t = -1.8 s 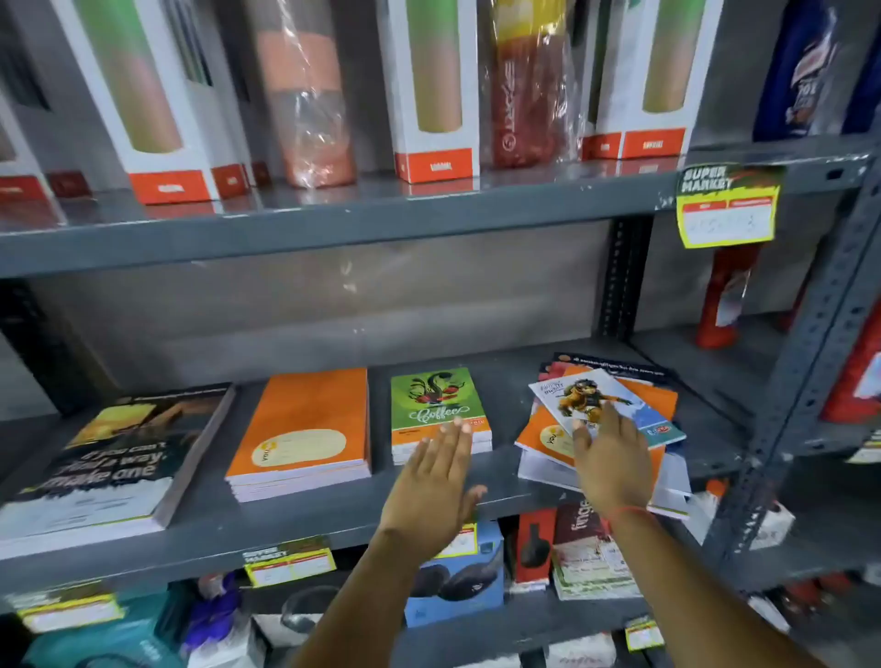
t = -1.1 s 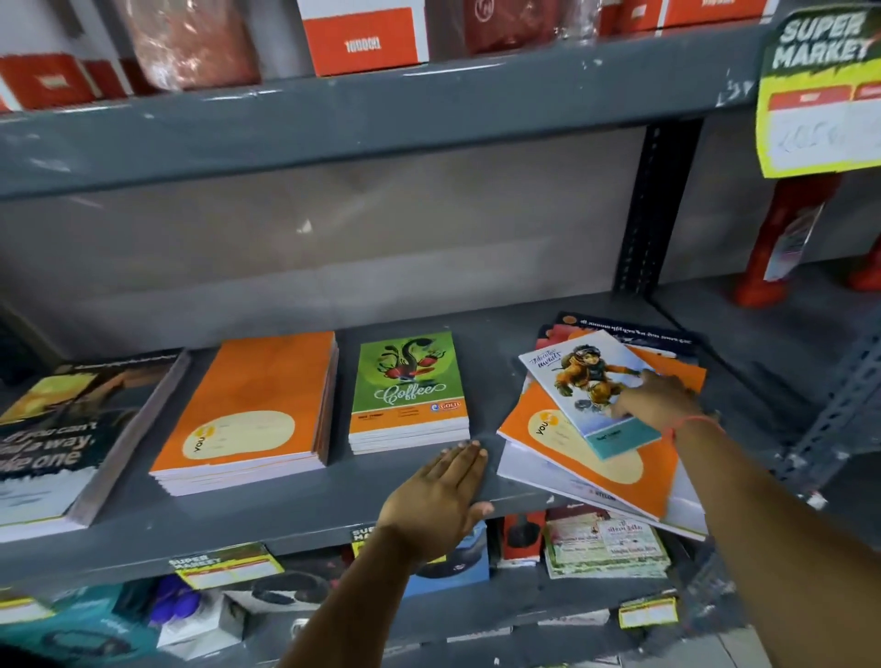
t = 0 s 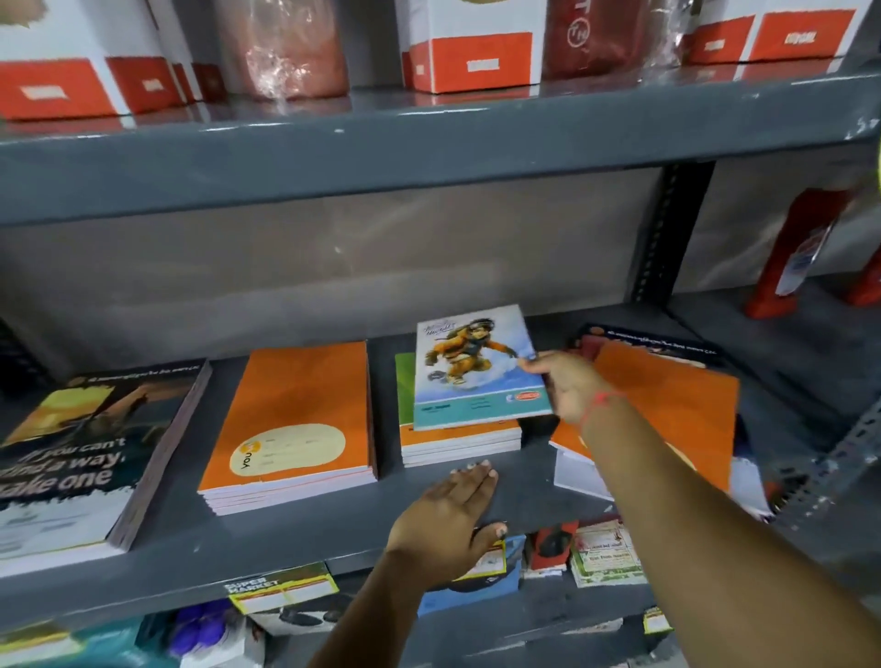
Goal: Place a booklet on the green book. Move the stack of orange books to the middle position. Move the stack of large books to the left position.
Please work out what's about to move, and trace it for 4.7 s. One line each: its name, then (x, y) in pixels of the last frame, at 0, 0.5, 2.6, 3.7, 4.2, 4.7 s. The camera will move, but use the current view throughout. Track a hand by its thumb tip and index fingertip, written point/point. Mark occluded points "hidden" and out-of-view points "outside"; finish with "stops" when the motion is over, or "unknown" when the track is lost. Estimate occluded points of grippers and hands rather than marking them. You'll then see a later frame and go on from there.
small booklet with snowboarding monkey cover: (476, 365) (448, 399) stops
orange notebook with oval label: (654, 413) (654, 413) (280, 410) (295, 415) stops
large 'Present is a gift' notebook: (658, 427) (658, 427) (658, 427) (648, 420) (658, 413) (548, 371)
left hand: (510, 525)/(499, 460) (512, 512)/(499, 475) (192, 459)/(186, 460) (579, 450)/(572, 459) (593, 453)/(589, 453) (460, 413)/(457, 410)
right hand: (517, 373)/(519, 373) (537, 390)/(546, 375) (357, 398)/(351, 401) (715, 461)/(722, 465) (772, 444)/(774, 450) (627, 415)/(629, 399)

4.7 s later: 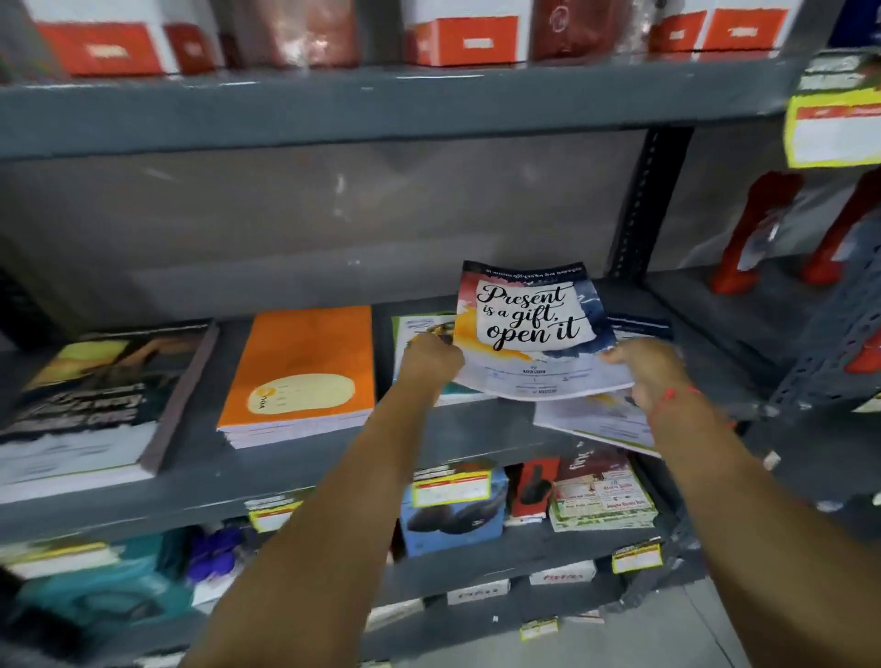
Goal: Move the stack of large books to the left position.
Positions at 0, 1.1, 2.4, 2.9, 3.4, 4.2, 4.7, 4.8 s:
large 'Present is a gift' notebook: (533, 331) (162, 392) (119, 390) (119, 390) (119, 390) hidden hidden hidden
large 'Present is a gift' notebook: (606, 406) hidden (624, 378) (639, 376) (472, 317) (47, 412) (33, 420) (38, 418)
left hand: (454, 357)/(451, 357) outside (560, 420)/(546, 406) unknown
right hand: (599, 360)/(601, 347) (134, 433)/(172, 419) (687, 436)/(704, 434) (730, 435)/(728, 447) (577, 358)/(582, 351) (142, 435)/(165, 427) (108, 496)/(150, 430) (117, 493)/(161, 427)

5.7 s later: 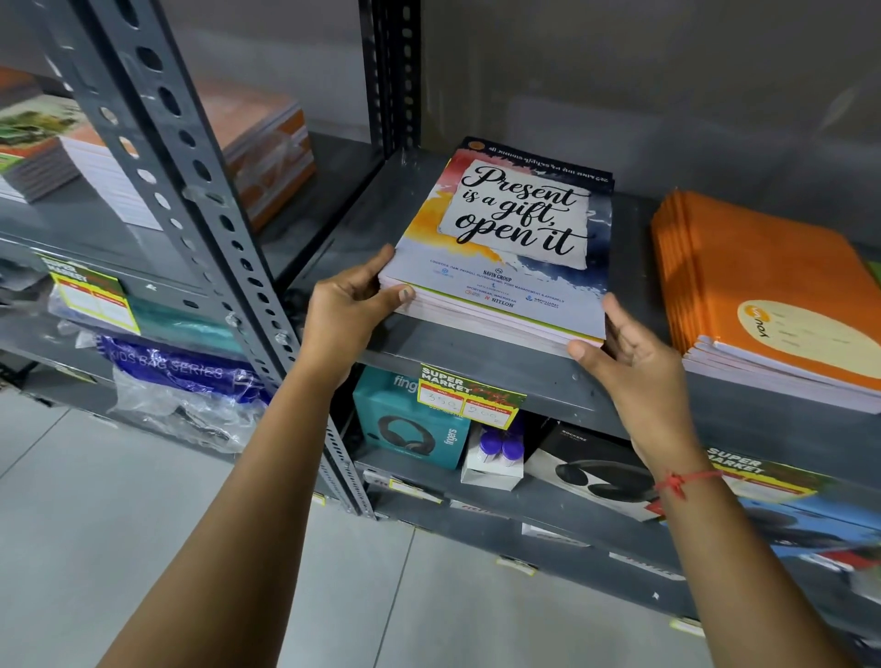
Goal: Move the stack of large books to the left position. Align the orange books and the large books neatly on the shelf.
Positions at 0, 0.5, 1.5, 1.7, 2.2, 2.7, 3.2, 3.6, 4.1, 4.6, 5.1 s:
left hand: (406, 295)/(386, 252) (406, 294)/(386, 253) (400, 288)/(386, 254) (394, 283)/(384, 254) (453, 284)/(421, 248) (749, 353)/(689, 298) (734, 352)/(696, 304) (729, 348)/(692, 300) (728, 340)/(691, 301) (722, 343)/(693, 301) (700, 340)/(690, 304)
right hand: (569, 349)/(602, 295) (571, 340)/(604, 293) (575, 333)/(603, 298) (576, 332)/(604, 299) (718, 376)/(718, 348) outside outside outside outside outside outside

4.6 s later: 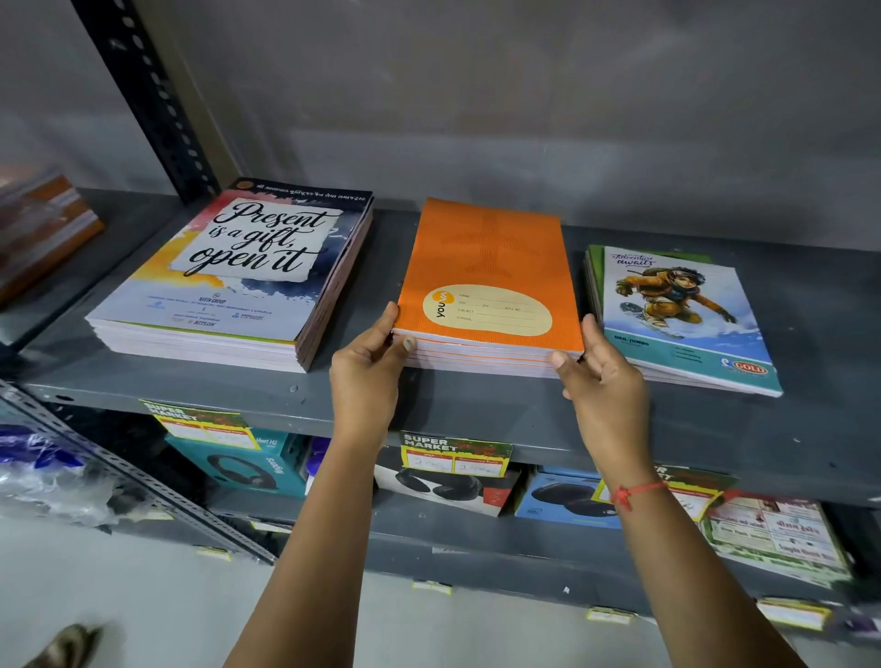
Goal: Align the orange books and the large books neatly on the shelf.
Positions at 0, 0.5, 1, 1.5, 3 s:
small booklet with snowboarding monkey cover: (684, 315) (684, 315) (684, 315) (674, 314) (667, 301)
left hand: (408, 338)/(391, 304) (394, 338)/(388, 307) (638, 364)/(610, 311) (632, 357)/(594, 313) (614, 350)/(599, 317)
right hand: (555, 354)/(588, 312) (558, 349)/(581, 316) (744, 399)/(785, 364) (745, 391)/(766, 329) (741, 370)/(750, 330)

